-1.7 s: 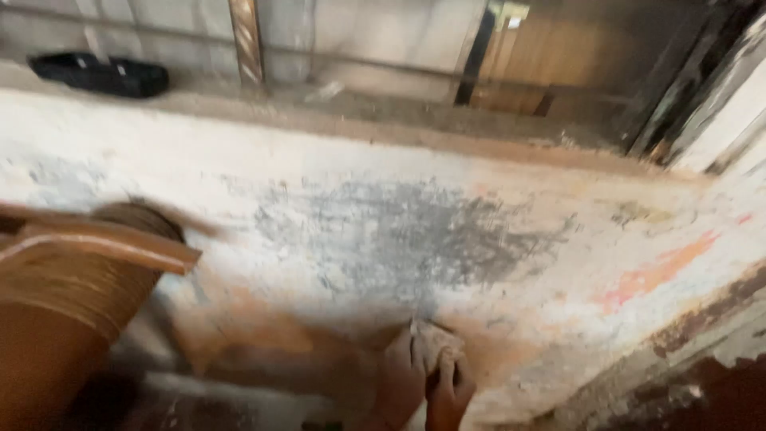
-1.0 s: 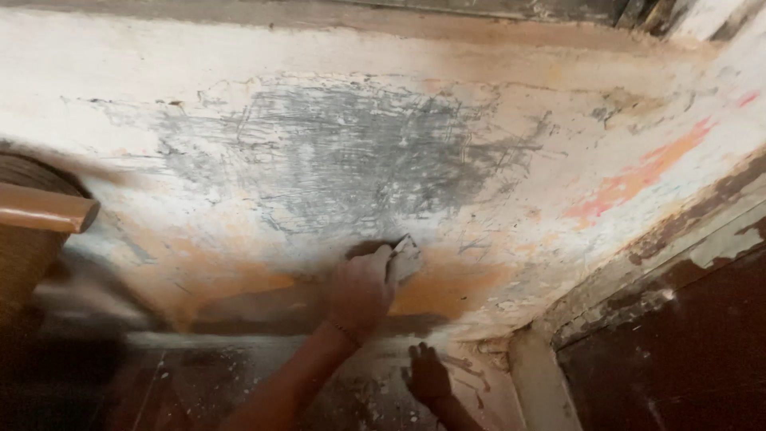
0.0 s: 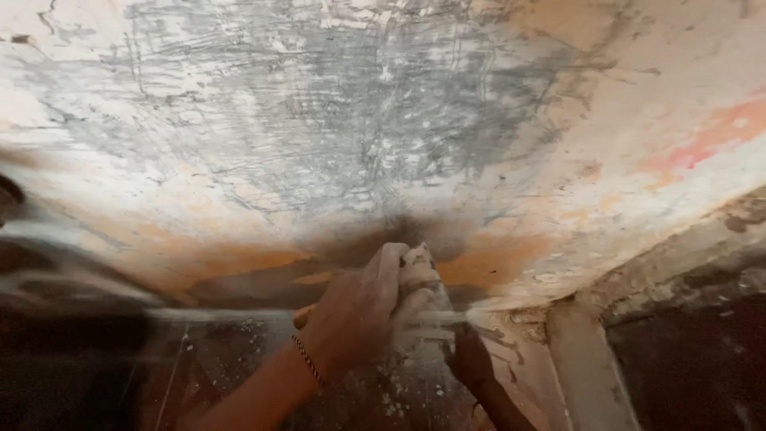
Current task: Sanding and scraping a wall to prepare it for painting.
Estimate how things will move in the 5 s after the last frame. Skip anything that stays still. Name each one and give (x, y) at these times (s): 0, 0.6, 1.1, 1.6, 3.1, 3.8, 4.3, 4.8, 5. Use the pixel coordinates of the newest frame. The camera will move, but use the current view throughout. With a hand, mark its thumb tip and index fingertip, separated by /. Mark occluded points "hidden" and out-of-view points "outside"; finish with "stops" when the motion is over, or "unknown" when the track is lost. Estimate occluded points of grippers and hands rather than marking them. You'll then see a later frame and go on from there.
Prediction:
metal paint scraper with orange handle: (413, 293) (426, 261) (429, 252) (430, 251) (386, 234) (410, 237) (425, 244) (433, 240) (421, 237)
left hand: (424, 288)/(406, 265) (418, 238)/(415, 243) (421, 231)/(421, 229) (422, 234)/(420, 234) (368, 257)/(364, 230) (401, 250)/(388, 236) (410, 259)/(406, 240) (416, 250)/(407, 253) (414, 248)/(404, 241)
right hand: (446, 345)/(452, 324) (441, 249)/(435, 252) (447, 240)/(439, 246) (447, 237)/(441, 238) (444, 278)/(432, 280) (443, 234)/(429, 247) (452, 240)/(437, 254) (463, 240)/(450, 260) (449, 238)/(438, 260)

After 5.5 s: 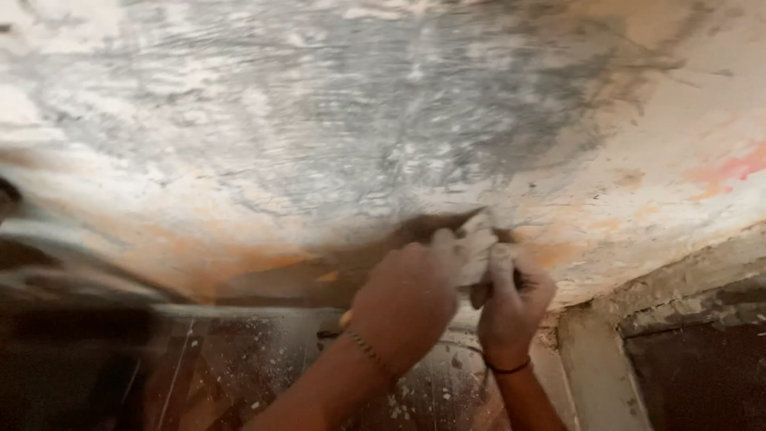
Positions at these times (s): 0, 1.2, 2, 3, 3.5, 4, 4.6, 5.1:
metal paint scraper with orange handle: (469, 251) (405, 222) (279, 172) (277, 180) (277, 187) (273, 193) (276, 195) hidden
folded piece of sandpaper: hidden hidden (465, 166) (520, 149) (420, 175) (452, 170) (485, 151) (392, 240)
left hand: (446, 266)/(434, 255) (382, 236)/(380, 224) (263, 169)/(254, 155) (259, 169)/(257, 165) (260, 172)/(255, 165) (255, 180)/(248, 155) (259, 187)/(251, 166) (369, 394)/(382, 371)
right hand: (493, 249)/(476, 268) (482, 265)/(482, 264) (463, 178)/(459, 191) (485, 170)/(477, 189) (473, 173)/(455, 196) (436, 183)/(422, 204) (461, 164)/(442, 184) (383, 292)/(389, 296)

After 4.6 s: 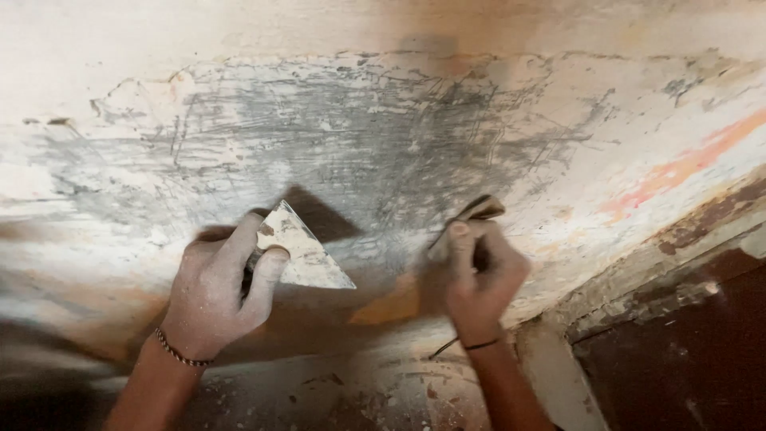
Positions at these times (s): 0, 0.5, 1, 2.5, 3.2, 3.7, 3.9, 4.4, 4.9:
folded piece of sandpaper: (480, 211) (404, 288) (386, 368) (425, 233) (438, 235) (406, 243) (426, 242) (428, 250) (443, 230)
left hand: (281, 248)/(269, 229) outside/(373, 409) outside/(394, 410) (417, 280)/(424, 246) (403, 289)/(415, 257) (408, 300)/(416, 261) (426, 301)/(427, 256) (429, 308)/(434, 262) (430, 298)/(437, 251)
right hand: (462, 222)/(445, 237) (400, 335)/(407, 339) (386, 392)/(390, 380) (421, 342)/(417, 343) (381, 370)/(378, 369) (359, 402)/(356, 405) (344, 418)/(346, 411) (339, 428)/(335, 413) outside/(334, 425)

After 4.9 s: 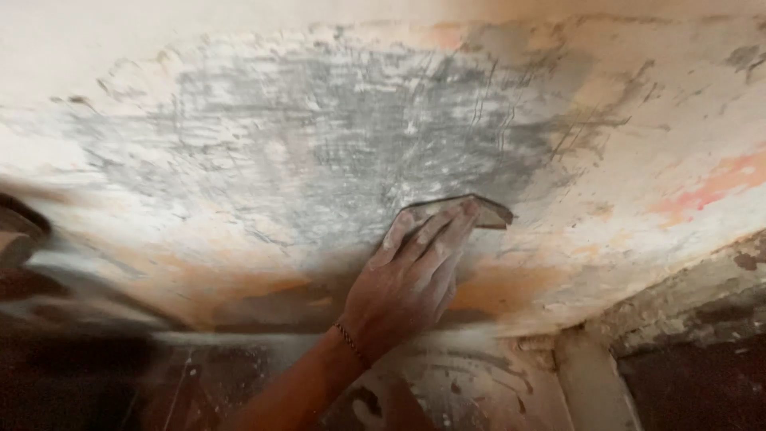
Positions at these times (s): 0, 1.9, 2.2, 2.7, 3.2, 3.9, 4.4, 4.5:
folded piece of sandpaper: (467, 212) (476, 227) (475, 224) (477, 213) (512, 180) (462, 212) (483, 192) (474, 213)
left hand: (449, 280)/(459, 233) (471, 273)/(477, 242) (466, 267)/(474, 234) (466, 262)/(482, 223) (489, 258)/(511, 211) (453, 259)/(475, 223) (473, 263)/(499, 215) (480, 273)/(493, 220)

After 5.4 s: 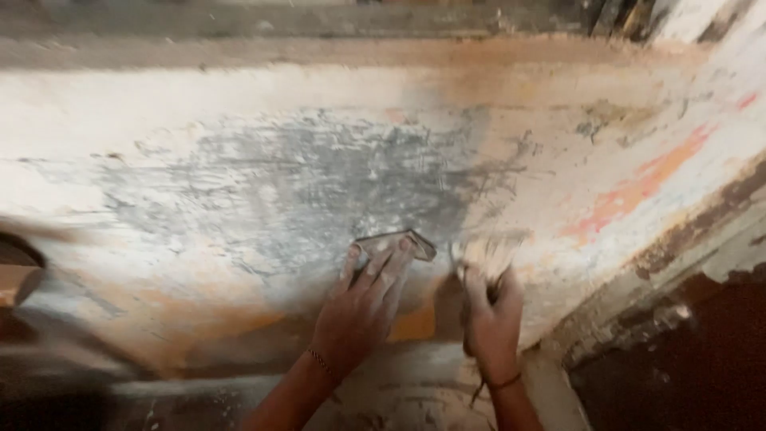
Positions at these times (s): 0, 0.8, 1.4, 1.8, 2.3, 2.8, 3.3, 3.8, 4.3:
metal paint scraper with orange handle: (488, 261) (498, 256) (530, 235) (543, 236) (515, 214) (488, 181) (407, 186) (361, 173) (366, 176)
right hand: (474, 275)/(477, 292) (487, 258)/(485, 256) (512, 243)/(530, 253) (527, 241)/(542, 242) (518, 224)/(544, 227) (472, 192)/(514, 171) (408, 182)/(440, 179) (355, 175)/(400, 154) (361, 181)/(403, 157)

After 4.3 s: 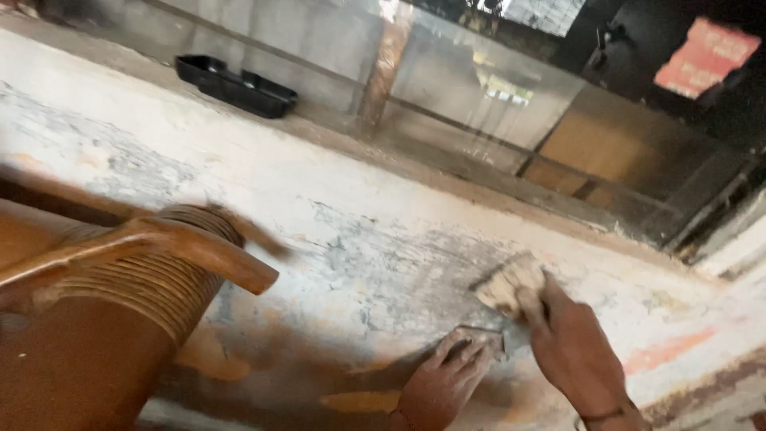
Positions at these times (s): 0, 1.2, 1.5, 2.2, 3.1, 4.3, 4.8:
metal paint scraper with orange handle: (512, 287) (530, 299) (523, 294) (543, 307) (547, 305) (562, 314) (571, 309)
left hand: (481, 391)/(486, 367) (480, 394)/(492, 365) (484, 394)/(494, 358) stops
right hand: (520, 291)/(535, 283) (533, 297)/(536, 307) (538, 293)/(544, 283) (551, 302)/(562, 313) (561, 309)/(572, 321) (581, 288)/(587, 296) (572, 290)/(580, 295)

